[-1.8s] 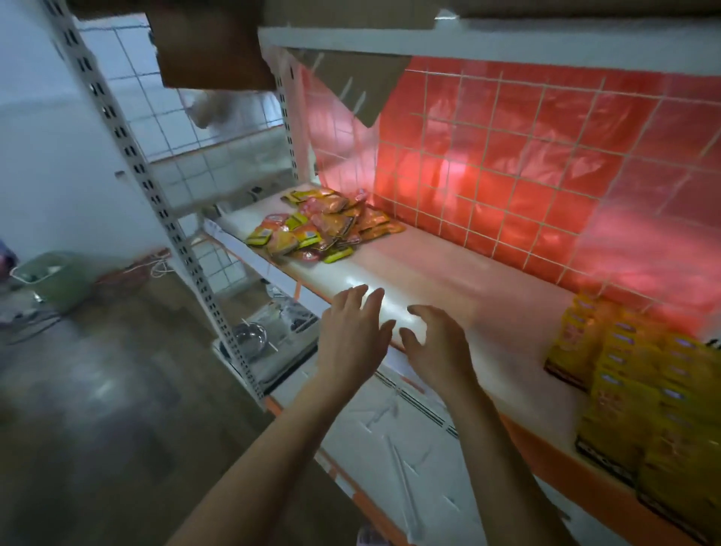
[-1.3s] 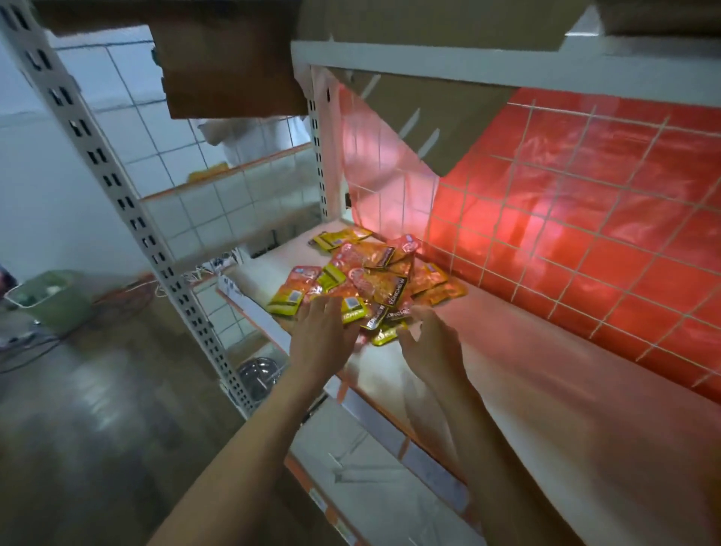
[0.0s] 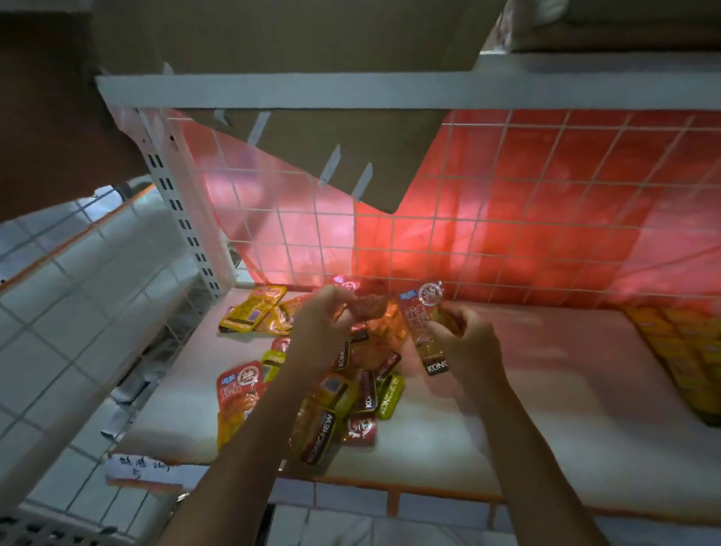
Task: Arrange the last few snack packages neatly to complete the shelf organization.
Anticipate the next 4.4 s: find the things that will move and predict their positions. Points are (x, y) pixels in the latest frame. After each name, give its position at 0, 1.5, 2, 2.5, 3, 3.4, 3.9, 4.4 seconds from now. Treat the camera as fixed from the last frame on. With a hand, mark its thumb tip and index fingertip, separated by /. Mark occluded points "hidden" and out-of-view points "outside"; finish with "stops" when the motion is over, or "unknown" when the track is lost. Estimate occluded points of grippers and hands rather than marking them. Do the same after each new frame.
red Konchew snack packet: (363, 306) outside outside outside outside stops
red Konchew snack packet: (428, 326) outside outside outside outside outside outside outside
left hand: (355, 312)/(356, 310) outside outside outside outside outside outside outside
right hand: (426, 322)/(433, 311) outside outside outside outside outside outside outside

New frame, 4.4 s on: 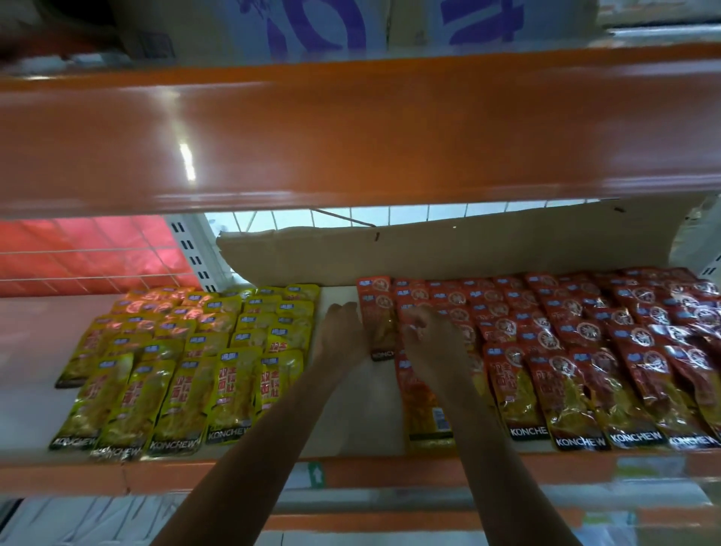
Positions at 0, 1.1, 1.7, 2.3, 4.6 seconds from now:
red Konchew snack packet: hidden hidden outside outside (361, 348)
left hand: (369, 314)/(354, 309) outside outside outside (361, 344)/(359, 328)
right hand: (405, 319)/(403, 304) outside outside outside (425, 353)/(431, 341)

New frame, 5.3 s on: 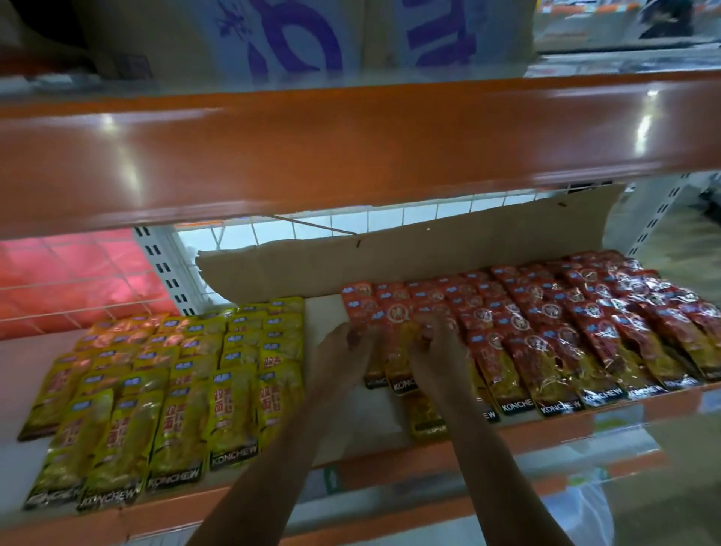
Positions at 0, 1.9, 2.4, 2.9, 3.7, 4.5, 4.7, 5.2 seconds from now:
red Konchew snack packet: hidden hidden hidden hidden outside outside outside (54, 504)
red Konchew snack packet: hidden outside outside outside outside outside outside (162, 505)
right hand: (412, 333)/(415, 310) outside outside outside outside outside outside (127, 503)/(167, 458)

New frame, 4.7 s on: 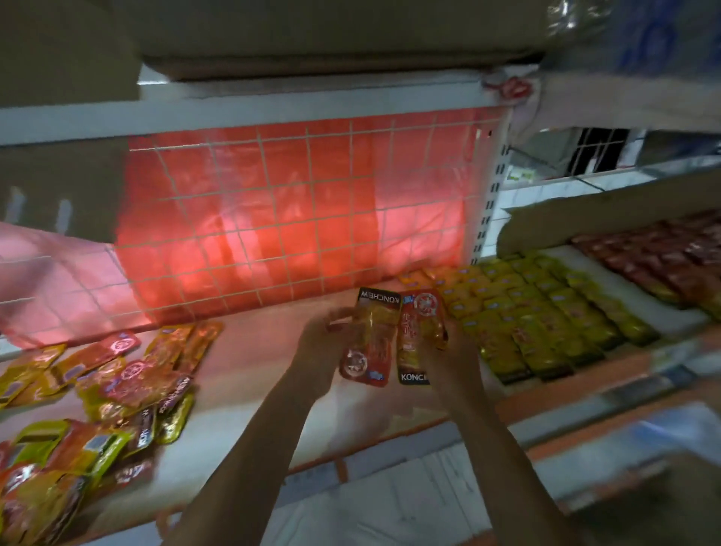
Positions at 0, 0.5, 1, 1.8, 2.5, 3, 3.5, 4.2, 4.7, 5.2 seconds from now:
red Konchew snack packet: (371, 335) (641, 348) outside outside (689, 244) (644, 247) (605, 249) (664, 226) (619, 242) (601, 250)
red Konchew snack packet: (420, 335) (645, 352) (645, 337) (646, 319) (637, 328) stops
left hand: (361, 330)/(366, 317) (610, 341)/(622, 333) (697, 284)/(715, 286) (675, 302)/(676, 295) (675, 258)/(655, 258) unknown
right hand: (414, 319)/(419, 311) (677, 340)/(683, 313) (712, 289)/(707, 290) (708, 254)/outside (676, 240)/(669, 245) (655, 232)/(639, 229) (659, 230)/(644, 224) (649, 227)/(634, 224) (658, 230)/(641, 225) (669, 232)/(654, 227)

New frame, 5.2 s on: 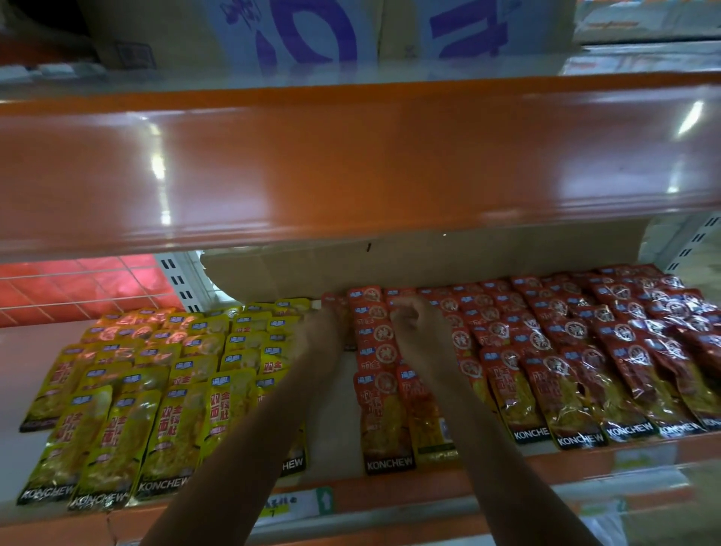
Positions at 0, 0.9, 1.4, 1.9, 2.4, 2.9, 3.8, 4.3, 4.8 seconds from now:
red Konchew snack packet: hidden hidden hidden hidden hidden hidden outside outside (129, 369)
red Konchew snack packet: hidden hidden hidden outside outside outside outside (104, 474) (330, 410)
left hand: (334, 313)/(330, 319) (290, 335)/(281, 315) outside outside outside outside outside (92, 403)/(96, 404) (285, 330)/(280, 316)
right hand: (398, 308)/(395, 295) (311, 341)/(310, 328) outside outside outside outside outside (95, 503)/(90, 468) (331, 435)/(320, 425)

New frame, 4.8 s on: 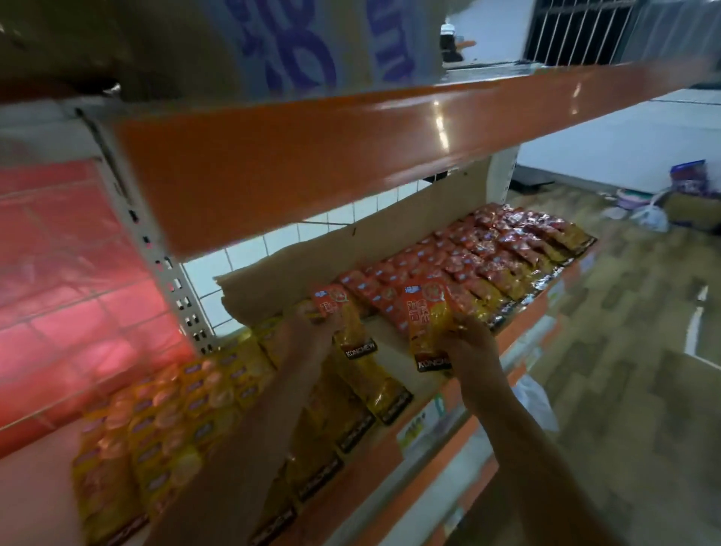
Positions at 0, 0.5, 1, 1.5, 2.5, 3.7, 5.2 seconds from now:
red Konchew snack packet: (344, 321) (379, 289) (399, 282) (445, 254) (445, 254) hidden hidden
red Konchew snack packet: (429, 325) (406, 286) (409, 277) (387, 282) (376, 325) hidden hidden
left hand: (339, 309)/(323, 304) (352, 300)/(347, 299) (345, 308)/(348, 315) (387, 274)/(382, 279) (368, 319)/(354, 325) outside unknown
right hand: (437, 343)/(434, 333) (416, 297)/(409, 288) (421, 286)/(413, 274) (399, 285)/(387, 275) (413, 290)/(402, 277) outside unknown

